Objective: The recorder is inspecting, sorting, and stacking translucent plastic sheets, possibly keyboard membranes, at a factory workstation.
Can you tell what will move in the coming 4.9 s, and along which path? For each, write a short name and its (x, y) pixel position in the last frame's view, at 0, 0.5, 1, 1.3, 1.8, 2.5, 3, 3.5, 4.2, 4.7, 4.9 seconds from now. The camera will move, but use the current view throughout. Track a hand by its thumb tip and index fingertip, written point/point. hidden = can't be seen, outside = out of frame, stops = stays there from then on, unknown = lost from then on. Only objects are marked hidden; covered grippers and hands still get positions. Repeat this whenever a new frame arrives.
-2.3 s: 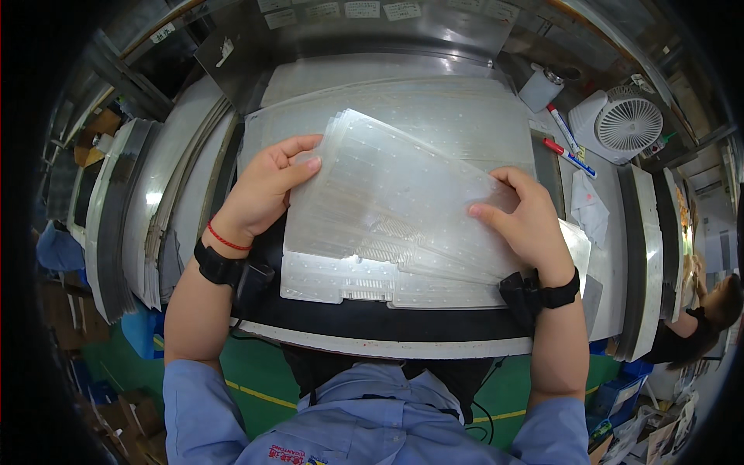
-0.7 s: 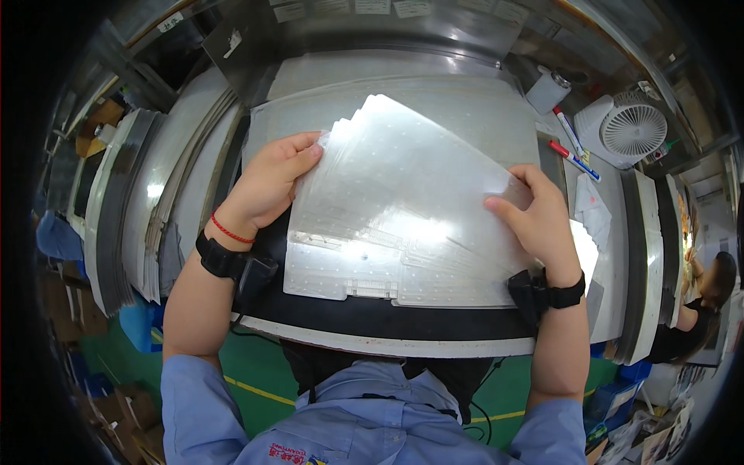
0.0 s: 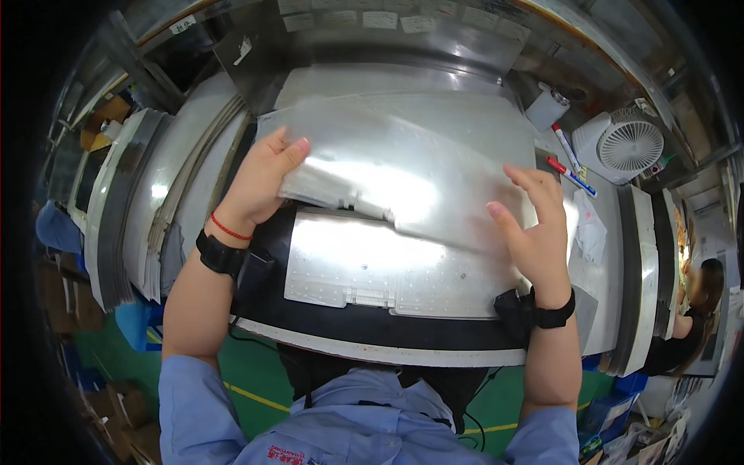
bunch of translucent plastic sheets: (407, 177) (402, 140) (428, 135) stops
bunch of translucent plastic sheets: hidden (410, 263) (408, 264) (409, 247) (407, 237) (408, 228) (408, 236) (408, 237) (414, 236) (420, 233) (420, 233)
single clear plastic sheet: hidden hidden hidden hidden hidden hidden (417, 201) (415, 197) (411, 63) outside outside
left hand: (305, 141)/(322, 132) (277, 119)/(274, 108) (281, 125)/(286, 109) (312, 155)/(350, 152) (330, 186)/(346, 159) (338, 173)/(356, 163) (330, 167)/(336, 171) (327, 160)/(339, 149) (203, 88)/(214, 74) (141, 41)/(153, 33) (176, 68)/(188, 60)
right hand: (489, 212)/(506, 173) (451, 270)/(461, 231) (448, 267)/(464, 230) (461, 257)/(479, 223) (466, 246)/(478, 211) (467, 235)/(481, 208) (474, 223)/(493, 201) (477, 219)/(496, 202) (474, 235)/(493, 210) (464, 236)/(474, 208) (461, 240)/(471, 211)

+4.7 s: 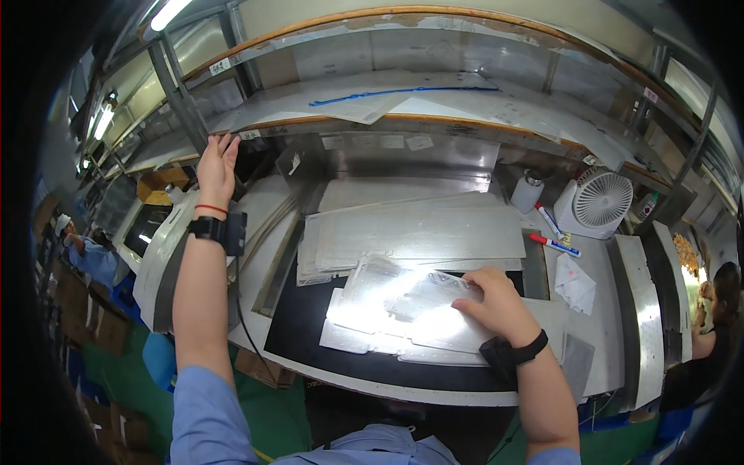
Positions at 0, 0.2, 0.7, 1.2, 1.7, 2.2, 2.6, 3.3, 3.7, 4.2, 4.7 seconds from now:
bunch of translucent plastic sheets: (424, 305) (425, 305) (415, 303) (418, 302) (417, 297) (417, 293) (421, 287) stops
left hand: (214, 135)/(222, 130) (244, 167)/(252, 162) (366, 264)/(378, 249) (363, 263)/(378, 251) (361, 258)/(377, 250) stops
right hand: (458, 305)/(466, 283) (457, 308)/(464, 286) (462, 307)/(472, 285) (465, 297)/(479, 278) (464, 298)/(476, 277) (464, 297)/(477, 276) (468, 292)/(480, 270) (470, 292)/(480, 274) (466, 298)/(476, 275) (468, 295)/(479, 272) (470, 293)/(481, 275)

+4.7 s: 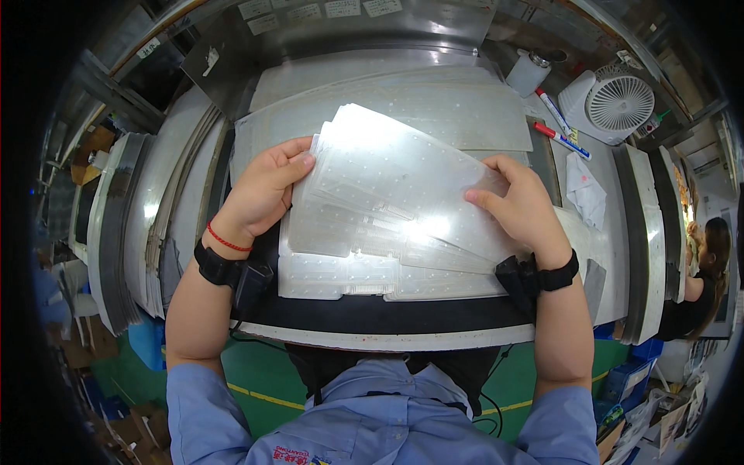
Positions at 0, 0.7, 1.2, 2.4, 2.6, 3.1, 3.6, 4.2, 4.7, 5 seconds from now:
bunch of translucent plastic sheets: (407, 191) (405, 188) (406, 182) (398, 203) (400, 199) (405, 193) (404, 185) (402, 186) (405, 181) (408, 179)
left hand: (314, 158)/(331, 144) (309, 153)/(326, 140) (304, 149)/(325, 135) (313, 160)/(328, 138) (312, 156)/(327, 143) (311, 152)/(327, 142) (306, 156)/(324, 131) (296, 148)/(316, 125) (300, 146)/(326, 134) (301, 147)/(324, 135)

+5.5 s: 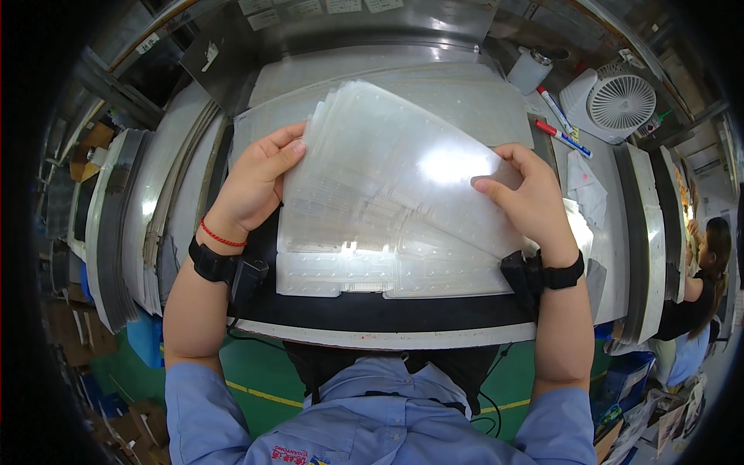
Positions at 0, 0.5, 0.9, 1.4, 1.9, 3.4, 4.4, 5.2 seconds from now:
bunch of translucent plastic sheets: (407, 177) (407, 180) (406, 177) (404, 183) (403, 181) (385, 123) (387, 113) (387, 113)
left hand: (303, 142)/(322, 129) (301, 146)/(313, 129) (305, 152)/(318, 118) (306, 147)/(319, 124) (310, 144)/(319, 124) (258, 114)/(269, 104) (321, 176)/(335, 155) (309, 192)/(335, 155)
right hand: (479, 184)/(492, 161) (476, 188)/(490, 163) (471, 192)/(484, 168) (469, 191)/(482, 163) (469, 190)/(479, 162) (447, 238)/(463, 203) (457, 206)/(468, 154) (453, 207)/(458, 158)

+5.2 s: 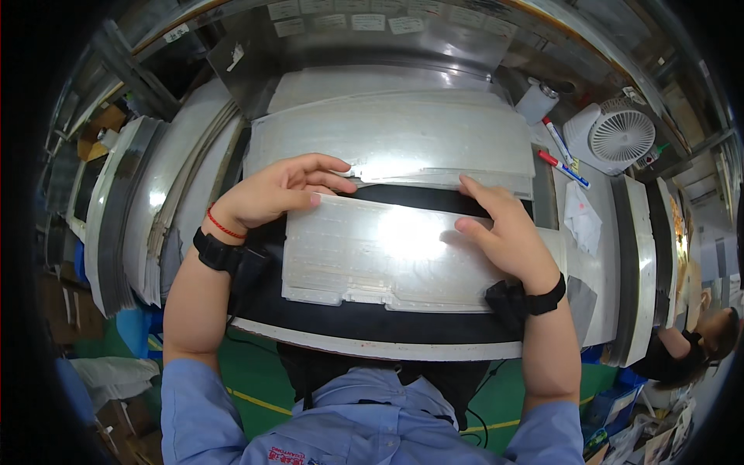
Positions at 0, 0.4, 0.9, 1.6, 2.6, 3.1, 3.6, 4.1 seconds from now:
bunch of translucent plastic sheets: (405, 250) (404, 246) (405, 231) (405, 221) (405, 215) (406, 212) (405, 219) (407, 212)
left hand: (322, 202)/(349, 169) (317, 202)/(347, 159) (325, 177)/(349, 150) (326, 165)/(343, 154) (319, 157)/(336, 147) (319, 164)/(333, 141) (317, 163)/(334, 142) (315, 158)/(331, 137)
right hand: (457, 228)/(465, 183) (458, 216)/(477, 167) (461, 228)/(473, 213) (461, 225)/(470, 199) (464, 217)/(486, 200) (466, 216)/(492, 198) (468, 227)/(477, 208) (467, 219)/(483, 213)

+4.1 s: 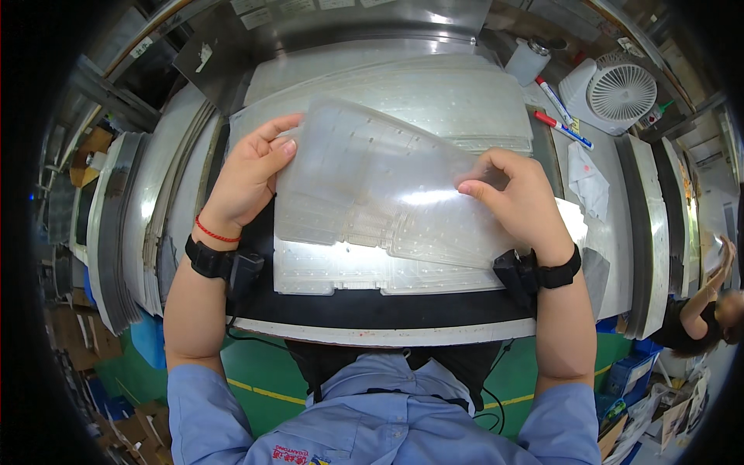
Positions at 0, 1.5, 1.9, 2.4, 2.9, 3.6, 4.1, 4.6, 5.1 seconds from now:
bunch of translucent plastic sheets: (395, 188) (395, 187) (395, 185) (396, 187) (395, 198) (400, 183) (381, 91) (376, 96) (375, 98)
thin bunch of clear plastic sheets: hidden hidden hidden hidden (401, 149) (400, 157) (394, 176) (391, 215) (392, 215)
left hand: (292, 144)/(307, 120) (290, 141)/(312, 125) (294, 143)/(312, 126) (293, 140)/(305, 120) (284, 160)/(301, 134) (306, 153)/(323, 148) (254, 114)/(267, 105) (246, 110)/(258, 97) (243, 111)/(255, 97)
right hand: (462, 190)/(479, 182) (466, 185)/(481, 175) (469, 181)/(486, 173) (470, 181)/(485, 172) (470, 181)/(483, 173) (469, 180)/(484, 171) (467, 196)/(479, 184) (451, 220)/(460, 194) (449, 219)/(459, 194)

